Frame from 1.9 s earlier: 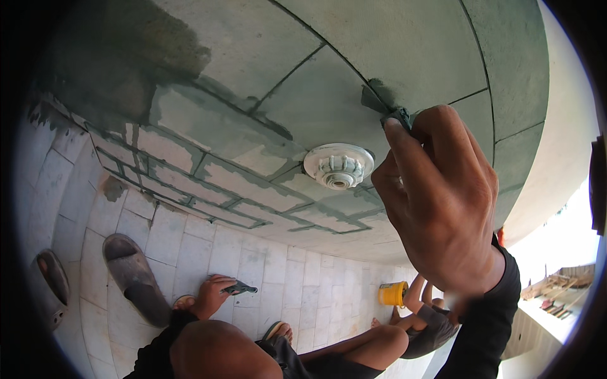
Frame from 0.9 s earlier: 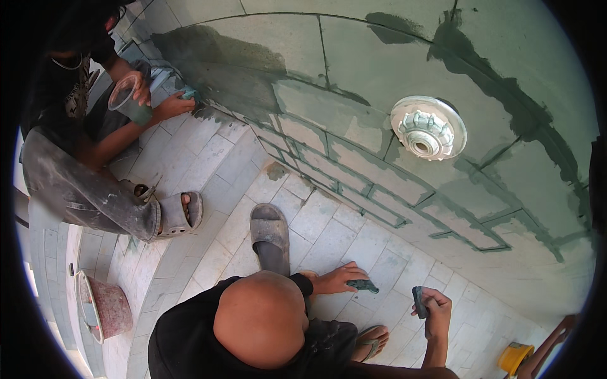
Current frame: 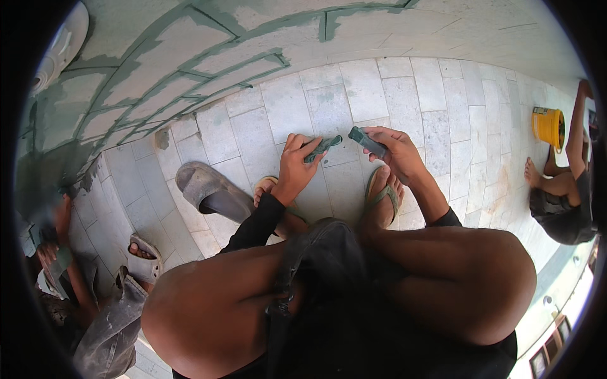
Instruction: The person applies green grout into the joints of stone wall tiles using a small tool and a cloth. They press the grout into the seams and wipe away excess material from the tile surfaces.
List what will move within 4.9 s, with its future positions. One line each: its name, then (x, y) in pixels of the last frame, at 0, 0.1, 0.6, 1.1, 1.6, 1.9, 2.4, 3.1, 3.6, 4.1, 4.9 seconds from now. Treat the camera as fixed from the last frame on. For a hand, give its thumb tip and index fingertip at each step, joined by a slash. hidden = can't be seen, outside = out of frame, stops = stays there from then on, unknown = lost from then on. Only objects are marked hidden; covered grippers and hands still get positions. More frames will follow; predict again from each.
small gray rubber grout spreader: (367, 142) (365, 142) (359, 148) (364, 142) (362, 139) (361, 140) (359, 139) (359, 140) (354, 146) (351, 146) hidden
flat scraper loaded with green grout: (322, 148) (322, 149) (322, 145) (329, 149) (332, 149) (332, 149) (332, 150) (331, 148) (333, 149) (335, 145) hidden
left hand: (322, 154)/(320, 137) (320, 154)/(320, 139) (321, 152)/(320, 141) (320, 159)/(334, 138) (324, 154)/(337, 140) (327, 152)/(336, 140) (326, 153)/(339, 140) (330, 149)/(336, 140) (326, 158)/(334, 136) (328, 154)/(336, 132) (327, 156)/(316, 142)
right hand: (372, 134)/(360, 133) (368, 136)/(358, 134) (363, 140)/(353, 139) (369, 135)/(360, 135) (367, 132)/(363, 140) (367, 132)/(363, 145) (365, 129)/(365, 145) (364, 131)/(362, 143) (359, 138)/(353, 144) (359, 136)/(355, 147) (329, 109)/(309, 109)

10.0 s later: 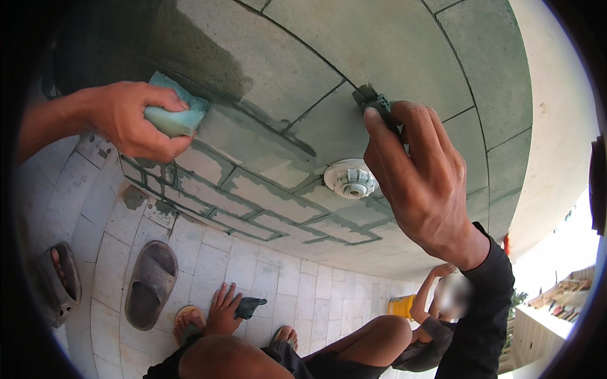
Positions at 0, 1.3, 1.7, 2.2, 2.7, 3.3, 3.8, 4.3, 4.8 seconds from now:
small gray rubber grout spreader: (384, 112) (366, 88) (366, 76) (357, 74) (379, 100) (354, 66) (381, 125) (318, 32) (301, 39)
right hand: (380, 145)/(372, 117) (380, 124)/(365, 92) (382, 111)/(354, 80) (359, 115)/(344, 86) (391, 126)/(368, 98) (365, 101)/(348, 73) (383, 134)/(370, 110) (332, 57)/(292, 34) (306, 54)/(289, 30)

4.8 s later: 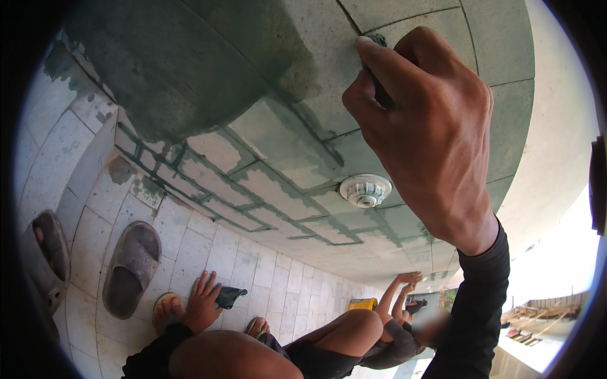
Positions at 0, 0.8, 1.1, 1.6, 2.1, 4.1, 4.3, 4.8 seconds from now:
small gray rubber grout spreader: (379, 71) (373, 139) (379, 129) (393, 139) (341, 143) (258, 227) (273, 272) (295, 293)
right hand: (378, 85)/(372, 59) (376, 165)/(367, 147) (373, 156)/(371, 137) (386, 153)/(393, 127) (343, 145)/(360, 129) (259, 236)/(256, 217) (281, 279)/(268, 266) (295, 290)/(287, 287)

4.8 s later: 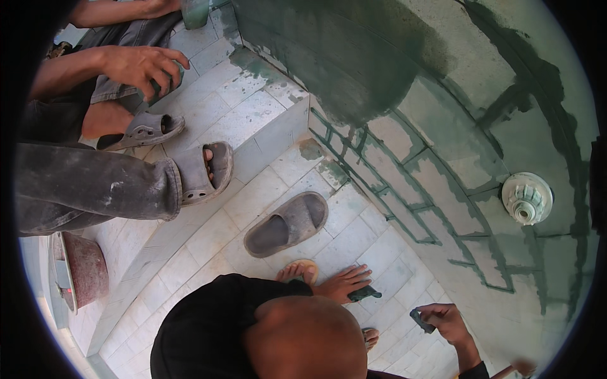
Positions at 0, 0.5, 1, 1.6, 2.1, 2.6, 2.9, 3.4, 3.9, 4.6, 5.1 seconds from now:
small gray rubber grout spreader: (422, 320) (399, 313) (405, 301) (408, 299) (411, 296) (415, 295) (417, 288) (453, 291) (441, 299) (433, 301) (437, 293)
flat scraper loaded with green grout: (363, 294) (362, 292) (362, 291) (359, 285) (358, 276) (359, 272) (359, 261) (387, 249) (407, 273) (407, 278) (409, 281)
left hand: (359, 300)/(372, 281) (345, 302)/(364, 275) (359, 299)/(373, 285) (358, 292)/(362, 286) (359, 283)/(358, 276) (363, 282)/(359, 271) (366, 272)/(361, 261) (395, 261)/(393, 246) (416, 280)/(411, 271) (412, 287)/(404, 279) (415, 287)/(408, 279)
right hand: (424, 317)/(420, 310) (408, 309)/(398, 302) (413, 299)/(403, 292) (417, 297)/(408, 289) (419, 295)/(410, 287) (424, 294)/(417, 285) (422, 291)/(418, 278) (461, 295)/(455, 279) (447, 306)/(444, 288) (431, 310)/(435, 297) (437, 300)/(442, 285)

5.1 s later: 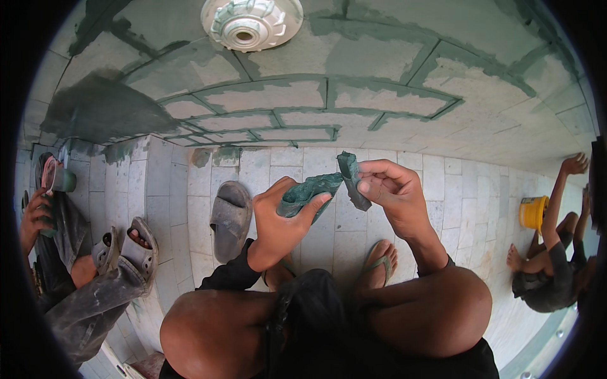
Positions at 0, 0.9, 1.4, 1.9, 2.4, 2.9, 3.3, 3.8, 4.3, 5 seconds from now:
small gray rubber grout spreader: (354, 180) (354, 191) (356, 186) (356, 189) (355, 193) (351, 207) (351, 219) (373, 207) (460, 191) (567, 188)
flat scraper loaded with green grout: (309, 193) (306, 195) (306, 202) (316, 210) (314, 209) (309, 207) (314, 235) (298, 217) (302, 200) (381, 187)
left hand: (325, 194)/(312, 192) (319, 194)/(305, 190) (307, 203)/(318, 178) (313, 206)/(324, 186) (304, 211)/(320, 188) (301, 210)/(315, 190) (318, 234)/(328, 222) (306, 220)/(303, 211) (313, 204)/(310, 196) (387, 196)/(387, 191)
right hand: (360, 188)/(355, 168) (366, 198)/(356, 185) (370, 187)/(358, 182) (370, 184)/(357, 186) (359, 191)/(351, 191) (360, 193)/(346, 199) (355, 203)/(346, 211) (389, 200)/(367, 195) (469, 198)/(457, 177) (573, 201)/(569, 163)

